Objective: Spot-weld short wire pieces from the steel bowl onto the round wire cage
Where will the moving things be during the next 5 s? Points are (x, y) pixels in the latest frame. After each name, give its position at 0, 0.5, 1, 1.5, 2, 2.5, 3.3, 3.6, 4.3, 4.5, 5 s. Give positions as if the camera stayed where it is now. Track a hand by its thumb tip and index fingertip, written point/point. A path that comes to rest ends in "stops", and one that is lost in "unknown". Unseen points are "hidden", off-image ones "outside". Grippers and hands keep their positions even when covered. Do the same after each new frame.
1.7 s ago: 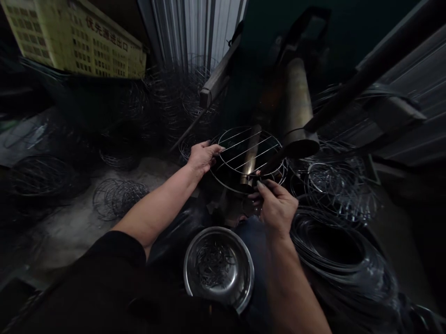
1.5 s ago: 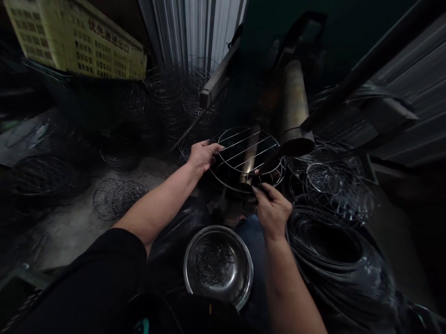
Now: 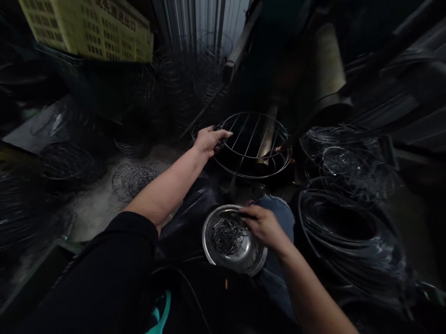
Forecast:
round wire cage: (252, 145) (252, 143) (258, 135) (265, 137) (266, 136) (267, 135) (265, 139) (261, 140) (266, 142) (267, 141) (267, 135)
short wire piece: (238, 212) (259, 167) (265, 159) (271, 161) (273, 159) (275, 157) hidden hidden hidden hidden hidden
short wire piece: hidden hidden hidden hidden hidden hidden hidden hidden (275, 186) (280, 170) (271, 159)
left hand: (231, 132)/(220, 124) (228, 132)/(221, 128) (231, 128)/(223, 124) (239, 126)/(229, 118) (240, 125)/(229, 118) (241, 125)/(231, 122) (239, 120)/(231, 122) (235, 131)/(228, 128) (239, 136)/(230, 130) (244, 137)/(235, 131) (244, 130)/(235, 122)
right hand: (244, 216)/(235, 212) (258, 168)/(256, 167) (267, 161)/(265, 160) (273, 163)/(273, 164) (276, 161)/(275, 161) (278, 159)/(276, 159) (235, 220)/(230, 217) (232, 234)/(226, 236) (278, 192)/(276, 187) (283, 171)/(277, 168) (276, 164)/(275, 163)

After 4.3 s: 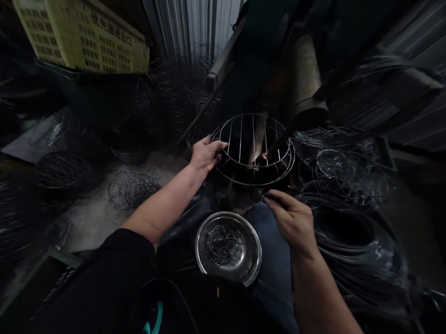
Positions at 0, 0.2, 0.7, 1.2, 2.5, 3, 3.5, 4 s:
short wire piece: (263, 194) (267, 178) (259, 166) (262, 164) (261, 168) hidden hidden hidden
left hand: (227, 144)/(219, 139) (231, 145)/(223, 140) (231, 138)/(223, 131) (231, 136)/(221, 126) (231, 137)/(224, 133) unknown
right hand: (266, 199)/(265, 194) (269, 179)/(264, 176) (264, 171)/(264, 170) (265, 167)/(265, 167) (261, 171)/(266, 169) (225, 219)/(222, 221) (219, 237)/(214, 233) (267, 228)/(269, 223)

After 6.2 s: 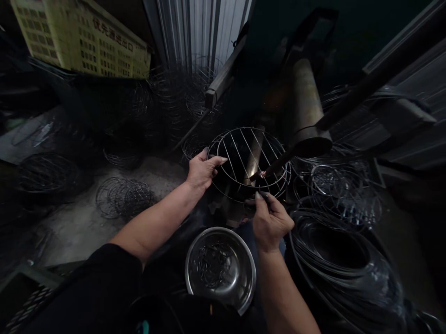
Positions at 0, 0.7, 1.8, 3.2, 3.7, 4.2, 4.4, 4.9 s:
short wire piece: hidden hidden hidden (252, 189) (256, 186) (258, 185) stops
left hand: (227, 159)/(217, 153) (231, 152)/(220, 149) (227, 142)/(220, 142) (229, 159)/(222, 149) (231, 157)/(223, 147) (232, 153)/(224, 142) stops

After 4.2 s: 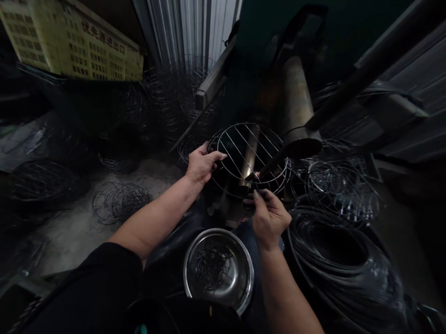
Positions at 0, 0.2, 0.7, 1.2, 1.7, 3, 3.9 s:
left hand: (226, 155)/(218, 144) (225, 154)/(218, 143) (225, 152)/(219, 143) (227, 155)/(219, 145) (225, 153)/(218, 143) (227, 151)/(217, 143) (220, 144)/(212, 142)
right hand: (255, 192)/(256, 191) (256, 191)/(257, 190) (257, 188)/(258, 188) (257, 189)/(259, 188) (256, 190)/(258, 189) (261, 188)/(258, 184) (245, 216)/(242, 210)

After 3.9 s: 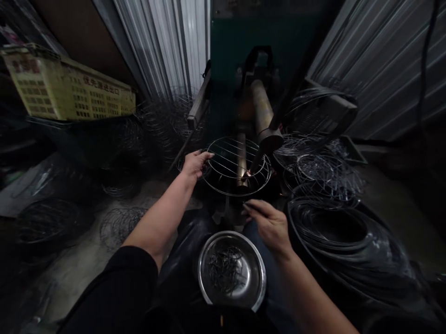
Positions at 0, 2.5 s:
right hand: (245, 208)/(243, 204) (227, 255)/(223, 260)

